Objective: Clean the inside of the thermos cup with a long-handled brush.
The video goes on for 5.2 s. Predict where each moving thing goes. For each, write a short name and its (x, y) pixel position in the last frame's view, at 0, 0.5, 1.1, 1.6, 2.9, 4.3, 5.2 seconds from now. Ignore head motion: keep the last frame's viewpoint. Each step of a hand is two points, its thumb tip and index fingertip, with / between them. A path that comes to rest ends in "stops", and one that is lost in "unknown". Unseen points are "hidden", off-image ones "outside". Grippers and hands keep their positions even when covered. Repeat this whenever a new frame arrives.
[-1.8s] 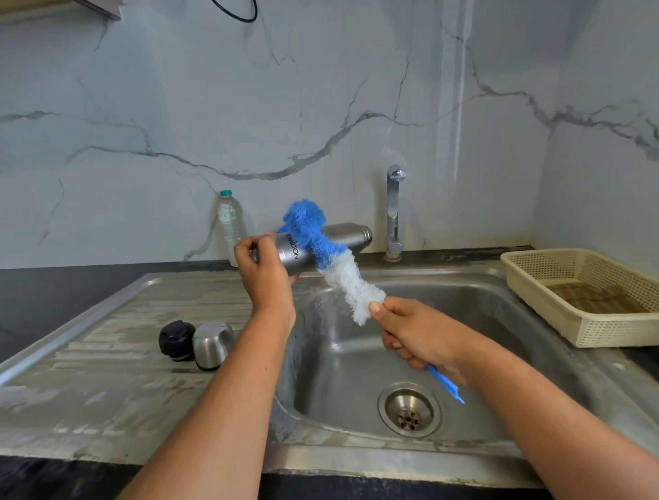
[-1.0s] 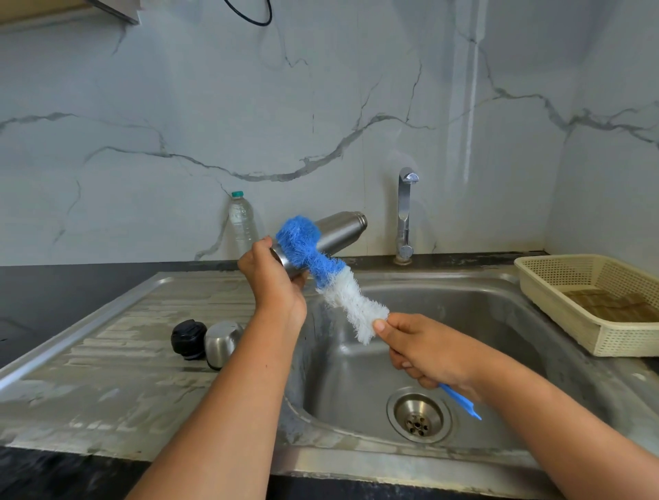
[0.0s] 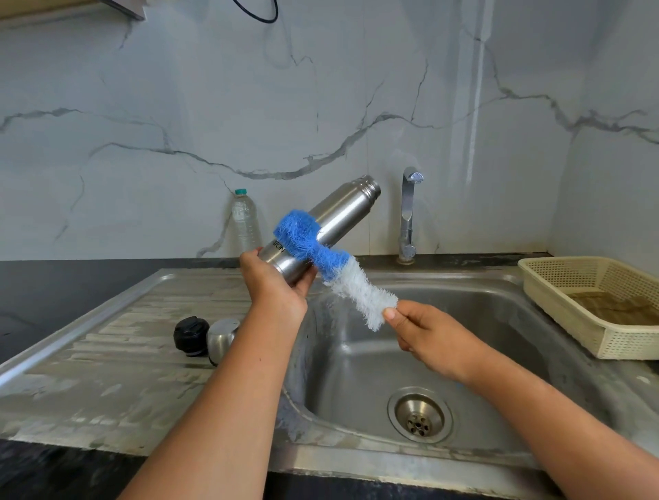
stainless steel thermos bottle: (321, 228) (328, 218) (335, 228) (344, 231) (316, 226) (310, 227) (327, 230)
blue and white bottle brush: (353, 282) (363, 275) (367, 271) (363, 269) (363, 288) (374, 283) (391, 269)
left hand: (266, 248)/(280, 244) (291, 226)/(297, 229) (288, 230)/(289, 231) (289, 234)/(308, 241) (270, 237)/(286, 240) (259, 240)/(275, 243) (275, 240)/(289, 244)
right hand: (384, 309)/(392, 334) (391, 302)/(393, 325) (393, 299)/(390, 320) (390, 298)/(394, 322) (393, 312)/(405, 334) (402, 307)/(410, 330) (414, 296)/(415, 318)

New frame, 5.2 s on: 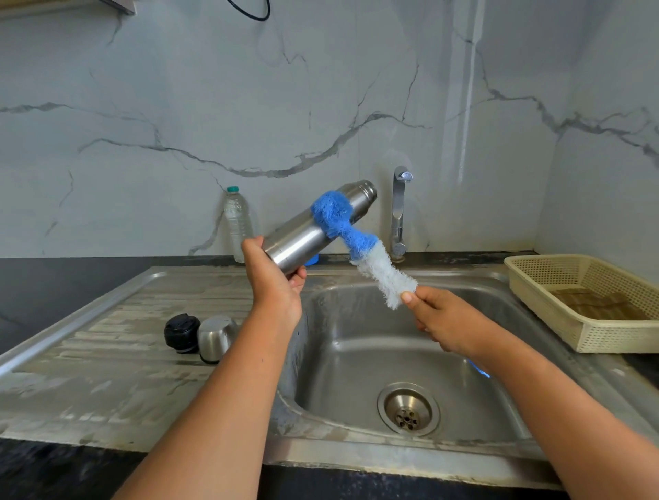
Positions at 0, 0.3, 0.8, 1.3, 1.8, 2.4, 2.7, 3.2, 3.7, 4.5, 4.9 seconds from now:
stainless steel thermos bottle: (317, 228) (327, 231) (319, 227) (336, 234) (325, 228) (347, 245) (365, 259) (382, 266) (344, 238) (324, 228) (331, 231)
blue and white bottle brush: (380, 267) (390, 259) (408, 259) (421, 247) (424, 252) (429, 228) (431, 220) (443, 220) (412, 228) (351, 281) (348, 281)
left hand: (265, 238)/(280, 242) (275, 239)/(290, 244) (265, 235)/(282, 240) (276, 236)/(291, 243) (262, 233)/(282, 243) (285, 238)/(304, 252) (303, 241)/(321, 258) (318, 240)/(329, 257) (288, 236)/(296, 243) (281, 238)/(294, 239) (282, 240)/(296, 239)
right hand: (402, 293)/(404, 315) (411, 286)/(414, 308) (428, 284)/(433, 306) (440, 274)/(446, 299) (444, 278)/(450, 302) (448, 257)/(447, 282) (446, 254)/(453, 283) (459, 250)/(446, 272) (432, 257)/(427, 276) (375, 302)/(369, 310) (374, 303)/(366, 313)

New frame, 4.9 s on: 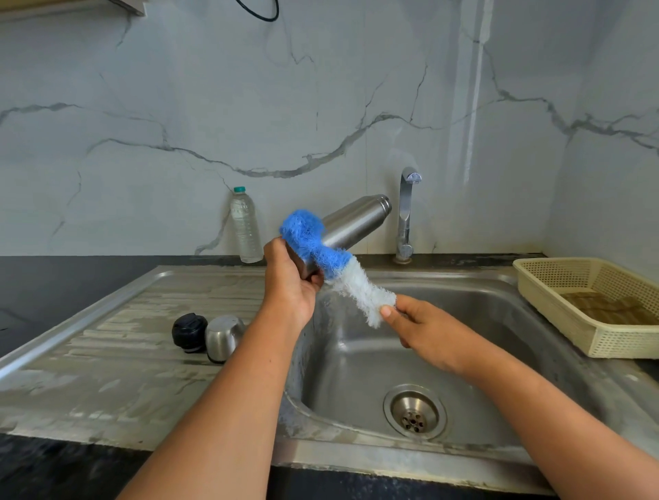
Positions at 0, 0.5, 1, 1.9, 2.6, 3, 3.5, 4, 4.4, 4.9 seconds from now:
blue and white bottle brush: (356, 282) (364, 282) (355, 291) (371, 280) (387, 278) (396, 272) (402, 260) (418, 259) (433, 250) (435, 247)
left hand: (290, 240)/(304, 240) (280, 241)/(292, 240) (269, 244)/(284, 244) (272, 239)/(279, 239) (270, 235)/(277, 233) (273, 234)/(281, 231) (282, 233)/(289, 231) (275, 235)/(285, 235) (273, 231)/(285, 232) (274, 233)/(287, 240)
right hand: (383, 305)/(375, 315) (390, 303)/(380, 307) (382, 312)/(377, 324) (395, 301)/(385, 309) (408, 299)/(406, 312) (416, 295)/(411, 303) (419, 287)/(410, 292) (436, 285)/(428, 293) (450, 278)/(443, 289) (452, 275)/(448, 292)

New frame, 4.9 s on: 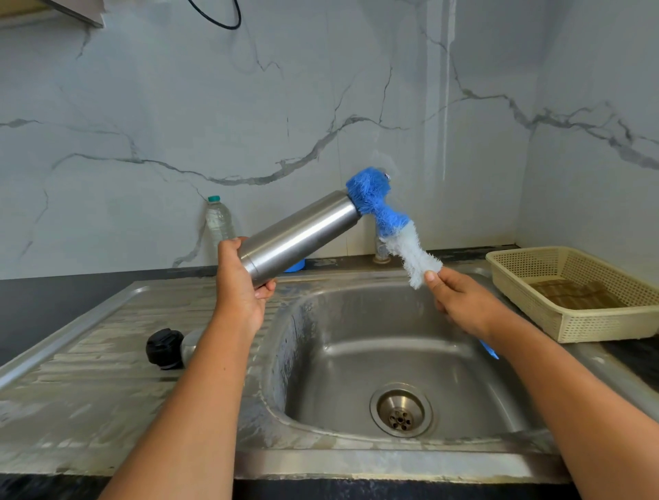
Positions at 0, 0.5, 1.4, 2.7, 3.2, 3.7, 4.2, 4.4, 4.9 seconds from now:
stainless steel thermos bottle: (308, 232) (303, 232) (362, 271) (315, 238) (297, 236) (314, 232) (310, 232) (312, 233) (315, 235)
blue and white bottle brush: (407, 245) (407, 236) (418, 224) (335, 288) (347, 299) (352, 292) (355, 288) (364, 283) (366, 281)
left hand: (245, 242)/(260, 247) (252, 248)/(272, 256) (301, 244)/(311, 268) (271, 249)/(286, 251) (262, 248)/(274, 254) (265, 249)/(275, 251) (252, 250)/(264, 251) stops
right hand: (425, 272)/(423, 289) (425, 266)/(430, 289) (440, 251)/(426, 273) (360, 309)/(363, 328) (373, 317)/(382, 339) (373, 311)/(378, 333) (378, 306)/(380, 328) (383, 303)/(382, 323) (384, 303)/(378, 323)

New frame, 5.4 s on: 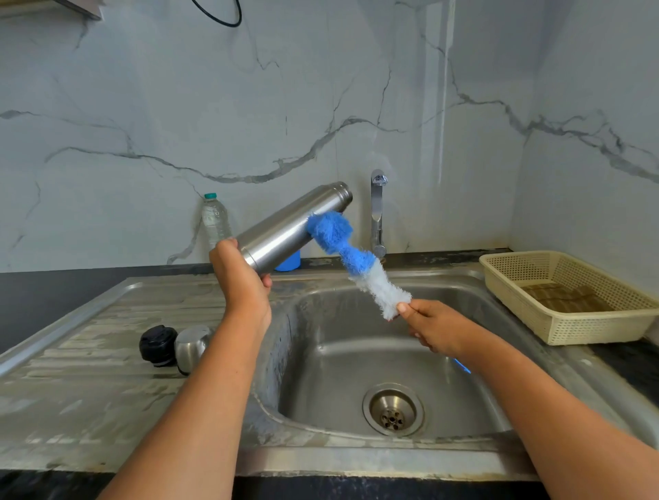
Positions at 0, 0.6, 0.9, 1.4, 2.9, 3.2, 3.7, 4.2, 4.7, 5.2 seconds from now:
stainless steel thermos bottle: (293, 227) (311, 234) (314, 232) (313, 232) (352, 260) (355, 265) (357, 274) (353, 271) (302, 241) (304, 241)
blue and white bottle brush: (378, 282) (383, 265) (393, 258) (409, 256) (410, 228) (397, 235) (403, 232) (396, 234) (344, 288) (343, 298)
left hand: (237, 244)/(244, 242) (251, 244)/(257, 239) (253, 240)/(261, 240) (244, 238)/(256, 242) (291, 254)/(306, 270) (295, 258)/(308, 274) (300, 260)/(310, 279) (298, 256)/(305, 273) (268, 248)/(285, 252) (273, 246)/(288, 250)
right hand: (395, 303)/(392, 323) (400, 288)/(389, 305) (408, 281)/(397, 298) (426, 280)/(414, 299) (432, 256)/(420, 270) (419, 262)/(409, 276) (425, 259)/(415, 280) (417, 259)/(410, 279) (369, 299)/(362, 309) (355, 314)/(351, 316)

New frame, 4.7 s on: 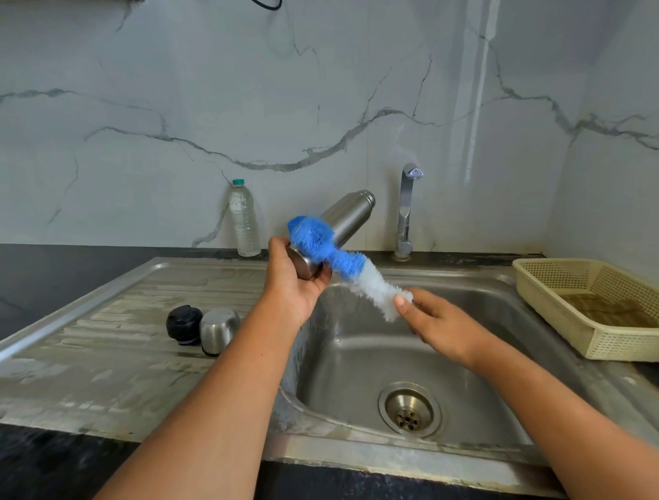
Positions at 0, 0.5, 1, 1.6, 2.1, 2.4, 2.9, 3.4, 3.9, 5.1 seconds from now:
stainless steel thermos bottle: (331, 232) (333, 232) (334, 228) (333, 227) (332, 225) (341, 224) (360, 227) (349, 224) (345, 226) (335, 232)
blue and white bottle brush: (372, 282) (369, 292) (368, 288) (358, 298) (385, 293) (385, 290) (396, 281) (415, 280) (406, 270) (431, 274)
left hand: (297, 237)/(313, 242) (301, 235)/(314, 240) (301, 236)/(312, 241) (297, 237)/(317, 238) (302, 232)/(311, 238) (300, 232)/(317, 240) (313, 234)/(330, 243) (301, 231)/(322, 238) (293, 229)/(313, 237) (278, 224)/(289, 238)
right hand: (397, 295)/(389, 305) (381, 309)/(376, 311) (376, 305)/(369, 309) (370, 312)/(364, 314) (393, 307)/(389, 315) (392, 303)/(386, 308) (402, 294)/(394, 299) (419, 293)/(414, 301) (410, 284)/(403, 289) (436, 286)/(429, 299)

